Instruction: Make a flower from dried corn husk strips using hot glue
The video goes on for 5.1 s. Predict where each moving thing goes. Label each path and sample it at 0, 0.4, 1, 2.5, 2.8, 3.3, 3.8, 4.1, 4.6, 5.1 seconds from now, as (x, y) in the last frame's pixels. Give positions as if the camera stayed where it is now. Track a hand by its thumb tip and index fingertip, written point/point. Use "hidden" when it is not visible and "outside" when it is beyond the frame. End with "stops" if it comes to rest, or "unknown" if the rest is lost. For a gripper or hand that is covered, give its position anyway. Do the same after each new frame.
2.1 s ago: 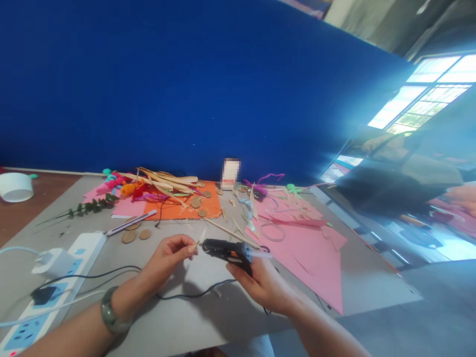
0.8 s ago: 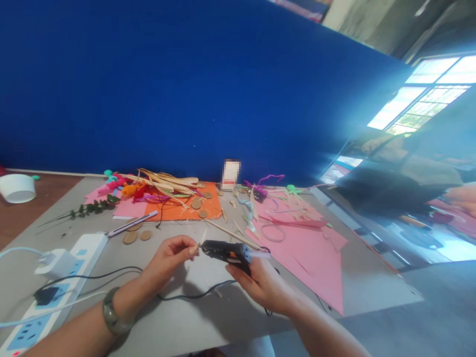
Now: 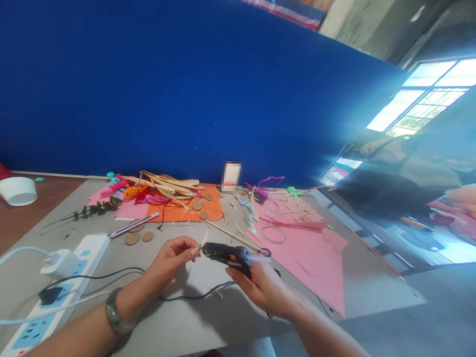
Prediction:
black hot glue gun: (228, 255) (230, 249) (231, 240) (236, 241) stops
right hand: (229, 266)/(226, 267) (232, 259)/(229, 261) (242, 253)/(232, 236) (200, 246)/(200, 247) stops

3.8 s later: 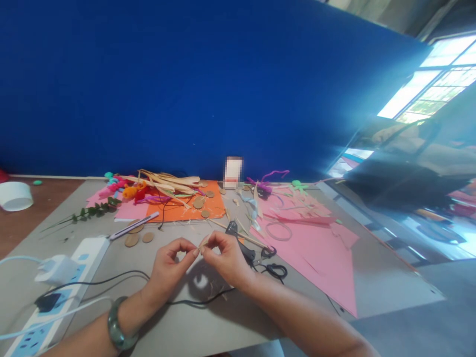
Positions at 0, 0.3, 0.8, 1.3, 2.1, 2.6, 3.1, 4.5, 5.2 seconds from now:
corn husk flower on a thin stem: (200, 247) (200, 247) (200, 247) (201, 248) (201, 247) (201, 247) (201, 246) (237, 213) (223, 226)
left hand: (196, 250)/(194, 254) (196, 250)/(194, 254) (197, 250)/(196, 252) (199, 250)/(197, 257) (197, 249)/(196, 255) (198, 250)/(196, 256) (197, 250)/(195, 256) (192, 240)/(192, 237) (202, 242)/(203, 245)
right hand: (202, 249)/(202, 251) (201, 251)/(203, 252) (203, 248)/(203, 251) (203, 250)/(203, 252) (203, 249)/(204, 252) (202, 250)/(204, 252) (204, 247)/(206, 250) (232, 217)/(235, 222) (220, 230)/(224, 233)

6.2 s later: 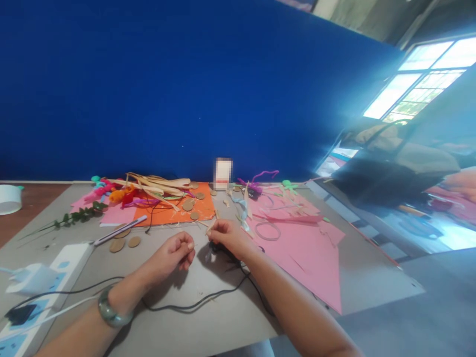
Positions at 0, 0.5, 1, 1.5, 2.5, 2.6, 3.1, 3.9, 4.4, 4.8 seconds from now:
corn husk flower on a thin stem: (210, 227) (210, 229) (208, 232) (207, 236) stops
left hand: (198, 242)/(192, 248) (197, 246)/(193, 248) (203, 253)/(199, 248) stops
right hand: (207, 233)/(210, 236) (205, 234)/(209, 237) (204, 237)/(208, 240) (204, 238)/(209, 242) (202, 240)/(208, 243) stops

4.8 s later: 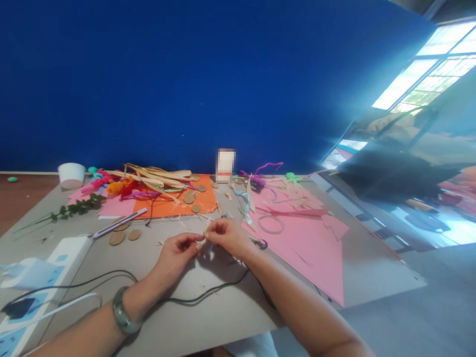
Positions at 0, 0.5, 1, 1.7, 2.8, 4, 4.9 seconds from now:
black hot glue gun: hidden hidden hidden hidden hidden (221, 223) (220, 234)
corn husk flower on a thin stem: (207, 231) (206, 232) (205, 233) (205, 234) (205, 234) (197, 244) (181, 230)
left hand: (204, 245)/(203, 239) (204, 244)/(203, 241) (204, 243)/(202, 240) (203, 243)/(203, 239) (189, 242)/(191, 245) (198, 237)/(193, 246) (188, 227)/(184, 231)
right hand: (203, 235)/(208, 237) (205, 227)/(208, 236) (204, 229)/(207, 238) (205, 230)/(208, 239) (204, 231)/(208, 236) (196, 249)/(200, 251) (229, 248)/(231, 238)

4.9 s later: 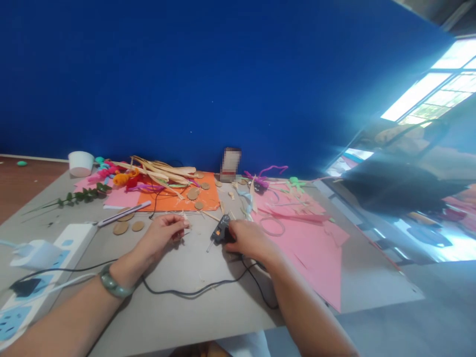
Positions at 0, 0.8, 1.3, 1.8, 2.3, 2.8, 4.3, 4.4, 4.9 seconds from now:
black hot glue gun: (222, 231) (216, 227) (212, 229) stops
right hand: (230, 245)/(233, 236) (217, 238)/(222, 243) (214, 236)/(224, 250) (214, 238)/(222, 248) (214, 238)/(222, 248) (214, 238)/(225, 249) (213, 240)/(218, 247) (214, 240)/(217, 246) (214, 240)/(213, 241)

